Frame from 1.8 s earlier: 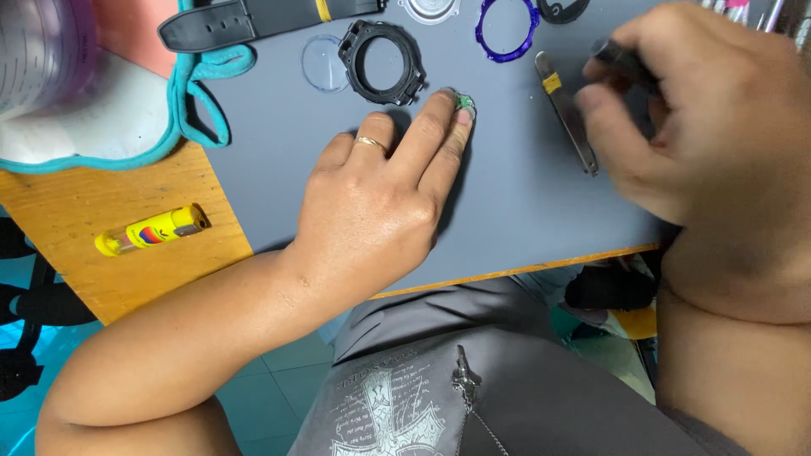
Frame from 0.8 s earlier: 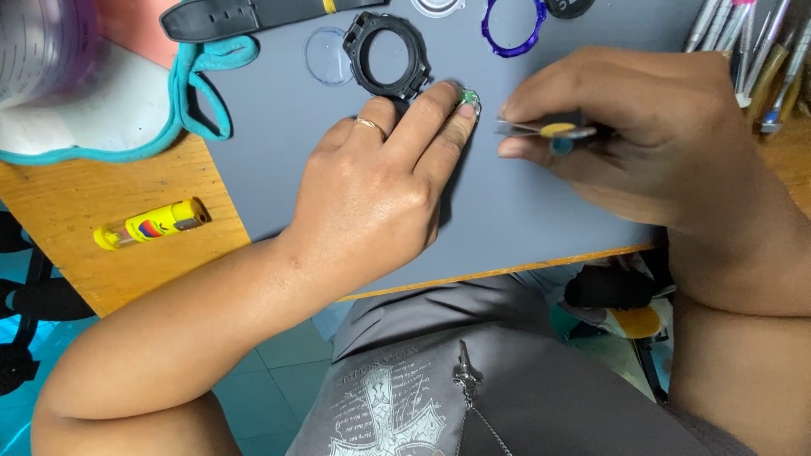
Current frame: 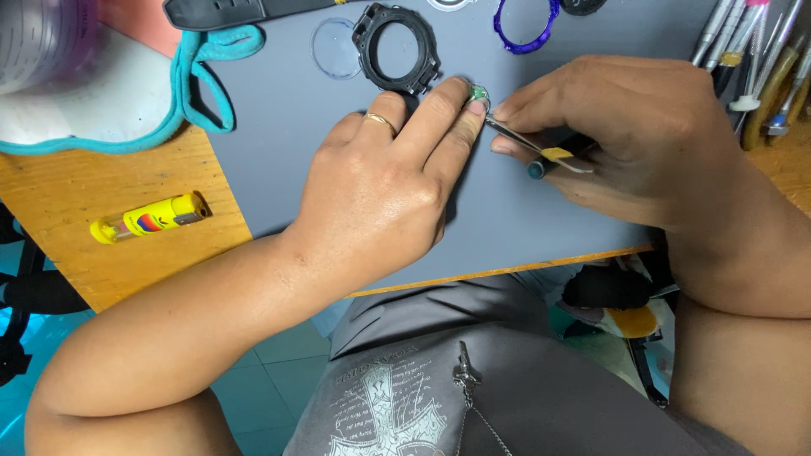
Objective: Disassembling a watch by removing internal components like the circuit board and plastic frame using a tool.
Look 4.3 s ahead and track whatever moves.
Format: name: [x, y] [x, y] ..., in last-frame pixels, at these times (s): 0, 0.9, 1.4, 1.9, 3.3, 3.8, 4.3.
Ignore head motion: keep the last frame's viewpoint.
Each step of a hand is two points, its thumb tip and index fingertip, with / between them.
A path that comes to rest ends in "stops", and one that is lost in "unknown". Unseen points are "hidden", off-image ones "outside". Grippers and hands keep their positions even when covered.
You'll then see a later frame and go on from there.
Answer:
black screwdriver: [551, 158] hidden hidden [656, 13] [659, 62] [655, 64] [627, 82]
metal tweezers with yellow band: [539, 147] hidden hidden [605, 1] [583, 98] stops
left hand: [443, 161]/[474, 99] [437, 161]/[473, 104] [441, 156]/[471, 106] [460, 155]/[478, 101] [466, 147]/[485, 94] [461, 153]/[483, 96] [467, 154]/[485, 95]

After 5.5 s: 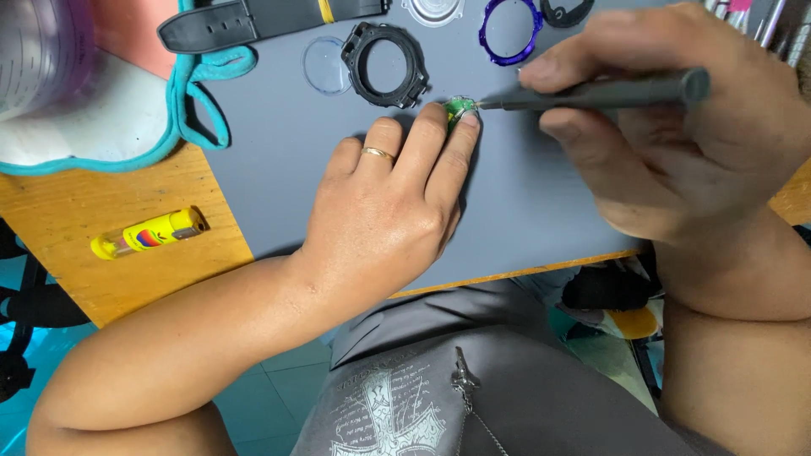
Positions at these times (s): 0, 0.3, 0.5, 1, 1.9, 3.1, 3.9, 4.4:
black screwdriver: [596, 94] [602, 108] [601, 86] [593, 92] [599, 81] [722, 30] [590, 71] [540, 88]
metal tweezers with yellow band: [560, 118] [560, 118] [560, 118] [560, 118] [560, 118] [560, 118] [535, 76] [531, 109]
right hand: [549, 115]/[564, 56] [531, 129]/[579, 60] [559, 110]/[619, 21] [545, 114]/[596, 15] [543, 109]/[563, 48] [667, 54]/[658, 20] [519, 91]/[544, 74] [493, 103]/[506, 91]

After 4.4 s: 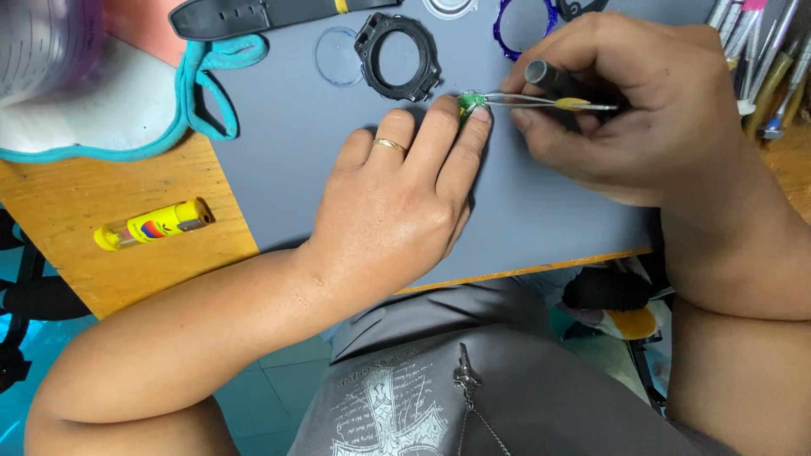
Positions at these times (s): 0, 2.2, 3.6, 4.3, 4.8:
black screwdriver: [558, 82] [586, 23] [504, 121] [539, 77] [580, 76]
green circuit board: [471, 103] [471, 103] [471, 103] [471, 103] [480, 117]
left hand: [462, 163]/[479, 109] [471, 168]/[482, 110] [482, 171]/[448, 163] [483, 161]/[459, 145] [479, 135]/[470, 90]
right hand: [510, 97]/[524, 85] outside/[670, 56] [518, 103]/[506, 100] [543, 90]/[546, 58] [559, 83]/[570, 54]

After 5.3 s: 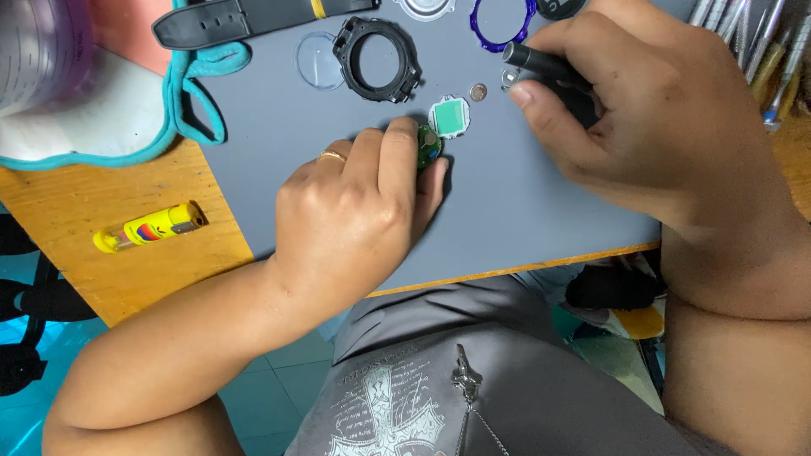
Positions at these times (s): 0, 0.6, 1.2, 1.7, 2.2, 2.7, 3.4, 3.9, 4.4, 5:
black screwdriver: [551, 70] [477, 145] [470, 138] [465, 148] [445, 155] [478, 85] [469, 137] [526, 93] [541, 68] [469, 118]
green circuit board: [428, 143] [410, 132] [399, 129] [391, 128] stops
white plastic module frame: [449, 117] [449, 117] [449, 117] [451, 115] [447, 108] [448, 115] [453, 125] [455, 136] [432, 112] [437, 123]
left hand: [435, 153]/[398, 131] [385, 142]/[387, 103] [425, 148]/[403, 113] [425, 154]/[437, 114] [415, 165]/[437, 115] [422, 160]/[435, 109] [427, 142]/[413, 95] [428, 144]/[400, 136] [379, 129]/[389, 123] [350, 152]/[370, 135]
right hand: [530, 87]/[542, 45] [475, 161]/[464, 85] [475, 144]/[482, 109] [497, 128]/[480, 124] [473, 149]/[479, 133] [483, 87]/[485, 68] [476, 138]/[441, 90] [467, 149]/[462, 58] [494, 85]/[491, 67] [455, 139]/[444, 101]

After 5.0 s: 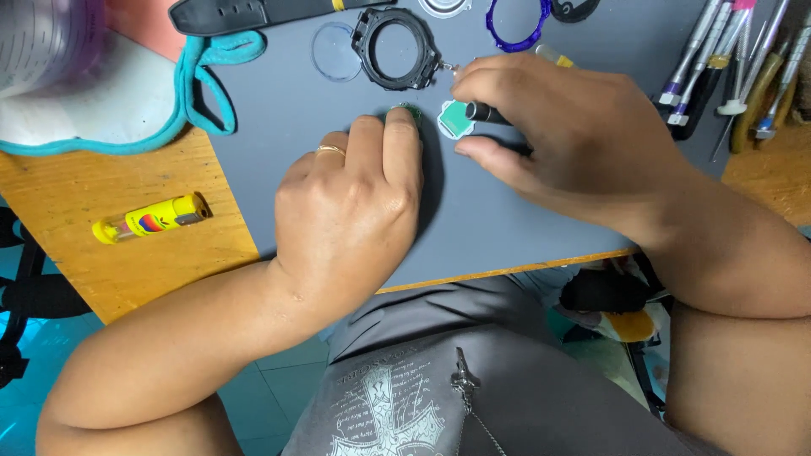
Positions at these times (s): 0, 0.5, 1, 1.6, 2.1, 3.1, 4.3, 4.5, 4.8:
black screwdriver: [492, 114] [535, 125] [553, 200] [511, 157] [604, 110] [701, 79] stops
metal tweezers with yellow band: [559, 60] [559, 60] [559, 60] [559, 60] [599, 49] [673, 35] stops
white plastic module frame: [456, 119] [485, 138] [491, 160] [463, 123] [482, 133] [487, 148] [483, 163] [481, 161] [478, 158]
left hand: [369, 145]/[388, 129] [466, 171]/[426, 160] [470, 165]/[490, 130] [456, 140]/[449, 120] [469, 154]/[454, 133] [479, 166]/[470, 151] [475, 170]/[475, 173] [475, 166]/[470, 172] [474, 166]/[470, 168]
right hand: [470, 136]/[463, 97] [478, 145]/[489, 125] [544, 129]/[502, 180] [519, 171]/[509, 145] [613, 130]/[618, 99] [502, 175]/[510, 129] [501, 168]/[504, 174] [501, 163]/[507, 167] [489, 157]/[505, 161]

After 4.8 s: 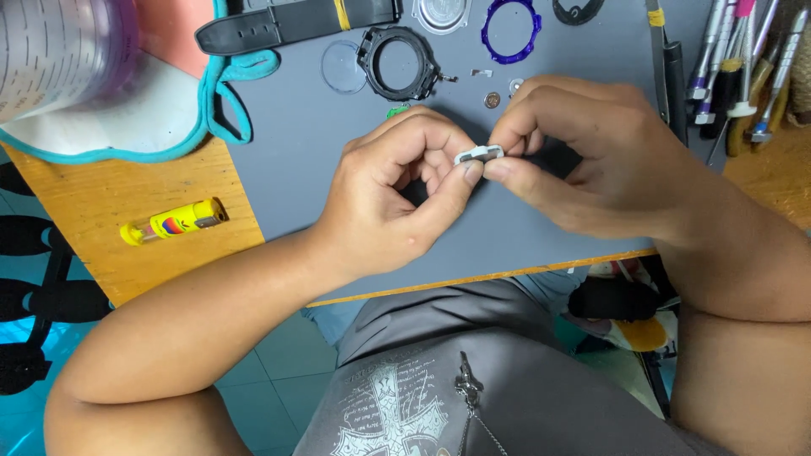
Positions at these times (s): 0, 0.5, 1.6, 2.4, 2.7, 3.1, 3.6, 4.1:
left hand: [476, 164]/[471, 165] [472, 156]/[474, 153] [465, 153]/[464, 152] [479, 172]/[471, 176] [472, 173]/[461, 183] [476, 178]/[466, 185] [486, 174]/[480, 176] [489, 181]/[493, 171]
right hand: [489, 156]/[504, 159] [499, 149]/[515, 145] [482, 166]/[522, 172] [493, 168]/[507, 166] [486, 164]/[503, 168] [498, 169]/[506, 167] [501, 159]/[506, 163] [516, 141]/[512, 128]

